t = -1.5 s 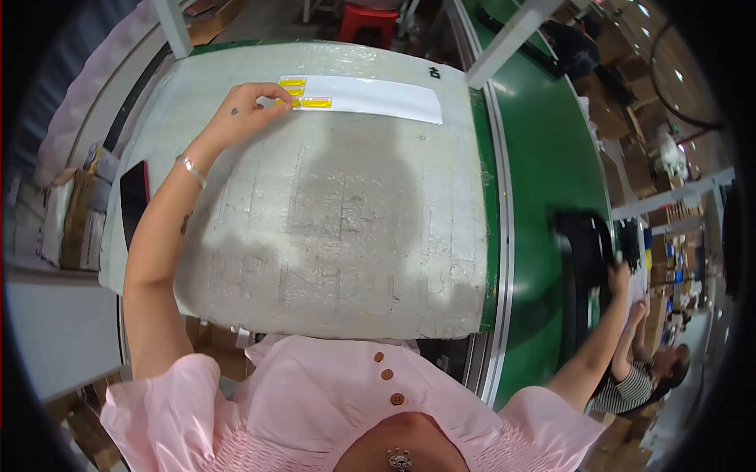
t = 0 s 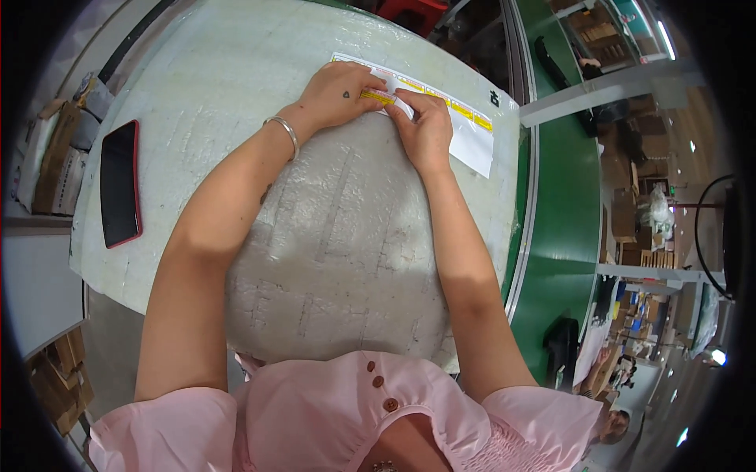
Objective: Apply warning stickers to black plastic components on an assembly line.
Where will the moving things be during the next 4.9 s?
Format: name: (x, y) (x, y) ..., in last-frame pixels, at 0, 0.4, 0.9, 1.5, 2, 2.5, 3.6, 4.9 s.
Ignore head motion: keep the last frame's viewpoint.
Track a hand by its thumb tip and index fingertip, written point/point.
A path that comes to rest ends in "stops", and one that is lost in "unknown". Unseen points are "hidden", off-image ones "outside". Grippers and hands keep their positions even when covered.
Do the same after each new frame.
yellow warning sticker: (380, 98) (381, 102) (376, 105) (374, 103) (374, 99) (422, 78) (510, 85) hidden
left hand: (380, 105)/(380, 86) (382, 98)/(378, 85) (383, 92)/(373, 86) (380, 89)/(373, 84) (378, 66)/(373, 79) (386, 59)/(387, 59) (379, 88)/(375, 67) unknown
right hand: (387, 111)/(395, 96) (394, 110)/(399, 94) (394, 111)/(395, 87) (395, 116)/(390, 95) (387, 102)/(392, 98) (428, 86)/(427, 84) (480, 92)/(498, 91) unknown

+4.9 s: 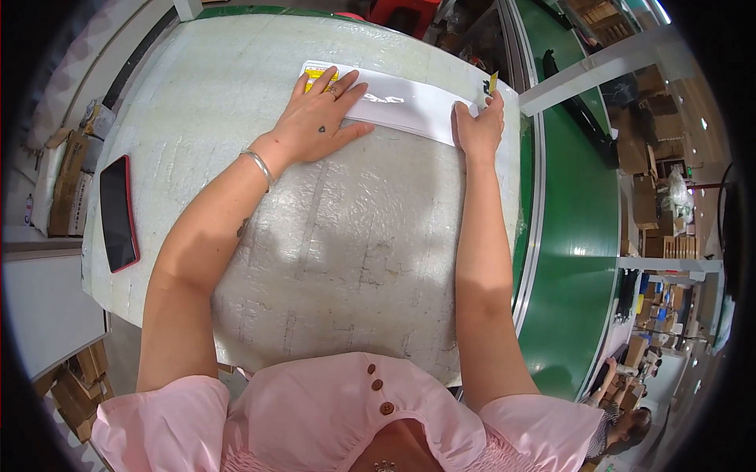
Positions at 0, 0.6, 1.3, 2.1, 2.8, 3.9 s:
white backing sheet with a few yellow stickers: hidden (391, 101) (391, 100) (394, 100) (387, 100) (414, 109)
yellow warning sticker: hidden (483, 82) (487, 82) (494, 83) (499, 69) (593, 149)
black plastic component: (586, 120) (586, 120) (586, 120) (586, 120) (586, 120) (593, 166)

